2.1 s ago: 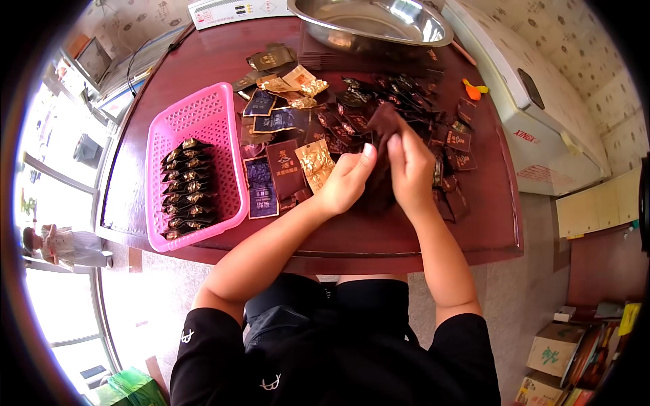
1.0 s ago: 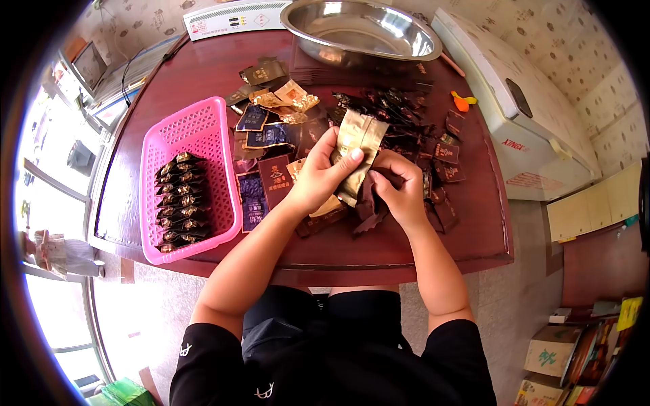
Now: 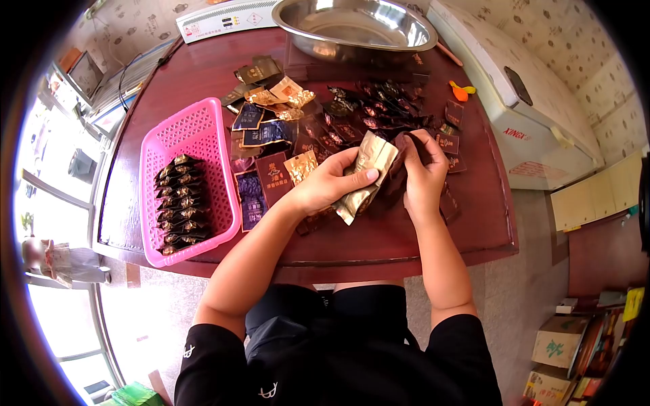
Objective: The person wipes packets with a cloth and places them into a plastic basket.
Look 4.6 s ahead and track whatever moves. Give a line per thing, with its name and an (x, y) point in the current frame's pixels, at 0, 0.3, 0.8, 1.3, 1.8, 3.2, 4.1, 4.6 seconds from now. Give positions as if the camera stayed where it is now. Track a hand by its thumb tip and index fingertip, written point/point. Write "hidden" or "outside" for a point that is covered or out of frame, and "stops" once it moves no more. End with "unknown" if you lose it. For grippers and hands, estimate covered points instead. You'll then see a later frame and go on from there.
dark brown cloth: (394, 175) (367, 186) (358, 194) (370, 183) (371, 184) (351, 219) (355, 216) (357, 215)
olive-gold foil packet: (366, 175) (341, 138) (333, 129) (338, 133) (340, 140) (380, 187) (184, 164) (180, 158)
olive-gold foil packet: (242, 148) (242, 148) (242, 148) (242, 148) (242, 148) (242, 148) (242, 148) (260, 142)
left hand: (377, 170)/(382, 161) (344, 134)/(351, 128) (333, 127)/(338, 116) (336, 136)/(346, 133) (338, 139)/(346, 134) (339, 200)/(329, 172) (171, 164)/(174, 157) (227, 174)/(225, 163)
right hand: (401, 137)/(400, 145) (352, 175)/(372, 172) (345, 175)/(361, 175) (379, 143)/(384, 141) (378, 149)/(383, 144) (354, 182)/(341, 193) (348, 169)/(343, 180) (347, 171)/(342, 177)

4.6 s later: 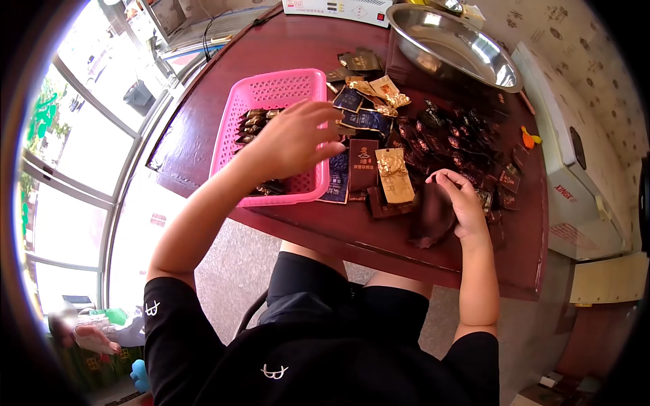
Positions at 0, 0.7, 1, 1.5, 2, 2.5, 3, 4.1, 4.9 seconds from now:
dark brown cloth: (434, 215) (446, 189) (466, 177) (440, 157) (457, 176) (447, 185) (442, 183) (419, 175) (429, 191)
olive-gold foil packet: (365, 124) (404, 126) (439, 158) (423, 169) (419, 138) (419, 138) (434, 155) (406, 137) (433, 137)
left hand: (334, 140)/(331, 131) (389, 127)/(397, 112) (453, 147)/(456, 147) (430, 149)/(449, 150) (407, 118)/(432, 118) (413, 125)/(430, 129) (435, 141)/(447, 158) (407, 128)/(421, 135) (416, 126)/(445, 137)
right hand: (437, 175)/(430, 178) (455, 170)/(456, 151) (470, 175)/(476, 156) (422, 182)/(438, 152) (455, 179)/(463, 172) (463, 177)/(468, 167) (445, 188)/(447, 174) (410, 201)/(411, 184) (439, 184)/(436, 174)

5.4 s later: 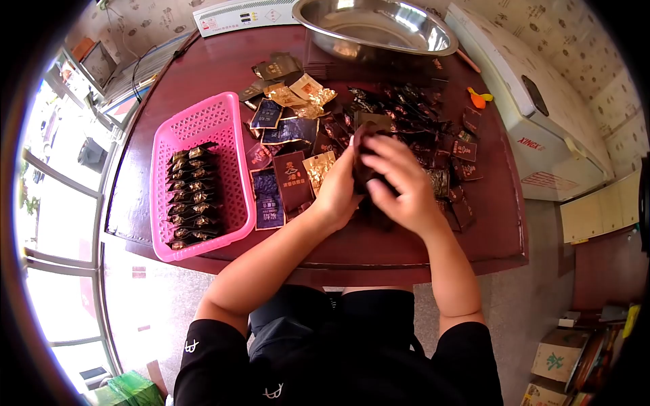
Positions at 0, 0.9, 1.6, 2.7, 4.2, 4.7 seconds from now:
dark brown cloth: (368, 167) (380, 187) (370, 200) (393, 188) (372, 209) (396, 180)
olive-gold foil packet: (370, 137) hidden (359, 139) (387, 149) (356, 142) (344, 131)
left hand: (349, 137)/(377, 134) (375, 153)/(391, 167) (346, 129)/(366, 132) (385, 156)/(380, 162) (345, 133)/(355, 140) (328, 128)/(342, 119)
right hand: (377, 176)/(369, 156) (390, 156)/(383, 139) (370, 170)/(375, 171) (417, 148)/(420, 152) (359, 189)/(371, 167) (435, 134)/(426, 143)

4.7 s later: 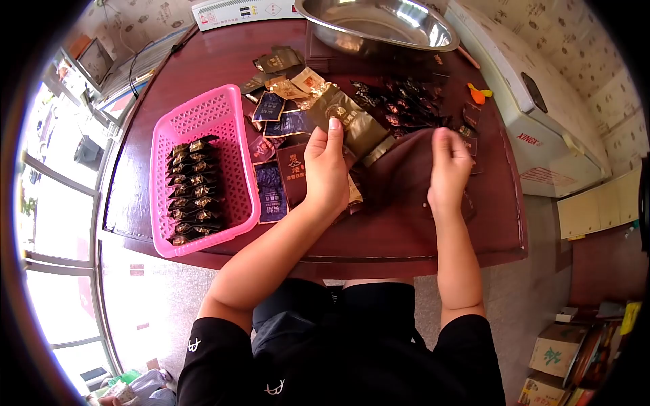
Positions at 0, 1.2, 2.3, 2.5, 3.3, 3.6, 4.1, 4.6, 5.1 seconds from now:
dark brown cloth: (401, 173) (398, 161) (383, 167) (371, 185) (371, 189) (371, 188) (404, 166) (414, 161) (511, 194)
olive-gold foil packet: (350, 124) (374, 134) (341, 145) (289, 143) (184, 146) (191, 144) (190, 145) (191, 143) (198, 138)
left hand: (335, 121)/(348, 112) (358, 135)/(375, 128) (349, 148)/(330, 113) (315, 198)/(330, 174) (178, 145)/(186, 132) (191, 141)/(196, 133) (189, 135)/(194, 129) (192, 137)/(195, 123) (332, 198)/(348, 161)
right hand: (440, 128)/(431, 136) (408, 136)/(401, 123) (392, 159)/(396, 139) (383, 188)/(372, 170) (376, 180)/(372, 160) (375, 181)/(372, 160) (416, 148)/(425, 127) (426, 140)/(435, 120) (569, 177)/(574, 167)

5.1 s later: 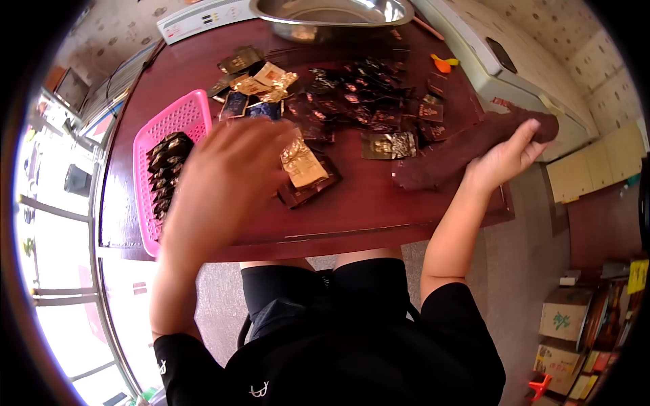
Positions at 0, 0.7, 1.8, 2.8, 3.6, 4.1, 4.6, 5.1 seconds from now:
dark brown cloth: (472, 147) (432, 142) (389, 145) (381, 139) (390, 120) (376, 156) (331, 123) (371, 119)
crinkled dark olive foil packet: (389, 146) (369, 123) (358, 130) (366, 120) (353, 121) (353, 123) (350, 128) (347, 132)
left hand: (279, 170)/(287, 134) (372, 146)/(355, 139) (360, 137)/(369, 129) (366, 136)/(363, 136) (336, 122)/(339, 119) (336, 117)/(347, 103) (313, 126)/(331, 113) (353, 127)/(372, 138)
right hand: (532, 120)/(537, 111) (424, 96)/(431, 94) (404, 87)/(390, 97) (380, 99)/(372, 102) (396, 105)/(392, 94) (392, 87)/(363, 96) (317, 190)/(310, 124) (358, 111)/(368, 76)

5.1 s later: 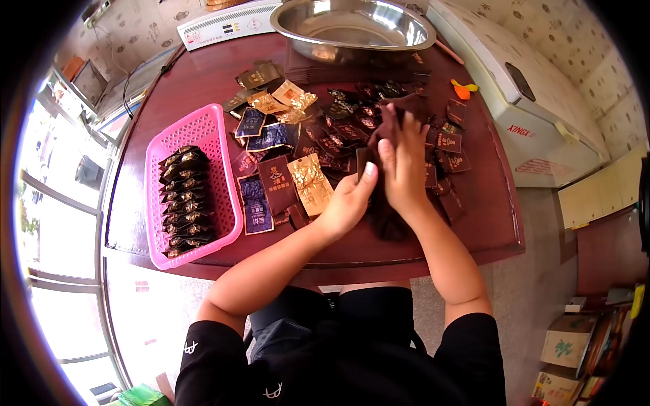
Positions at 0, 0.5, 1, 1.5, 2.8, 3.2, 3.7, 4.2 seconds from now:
dark brown cloth: (391, 152) (341, 155) (342, 158) (383, 181) (357, 145) (383, 182) (321, 133) (412, 124)
crinkled dark olive foil packet: (366, 164) (315, 126) (298, 131) (328, 139) hidden (373, 174) (278, 132) (330, 146)
left hand: (372, 162)/(390, 170) (305, 124)/(347, 116) (299, 120)/(322, 111) (324, 125)/(348, 116) (336, 163)/(357, 128) (396, 201)/(395, 173) (286, 110)/(284, 93) (318, 119)/(340, 125)
right hand: (378, 144)/(390, 106) (339, 190)/(326, 153) (342, 185)/(329, 158) (391, 134)/(382, 142) (353, 192)/(355, 124) (399, 149)/(375, 128) (366, 178)/(363, 167) (480, 121)/(458, 102)

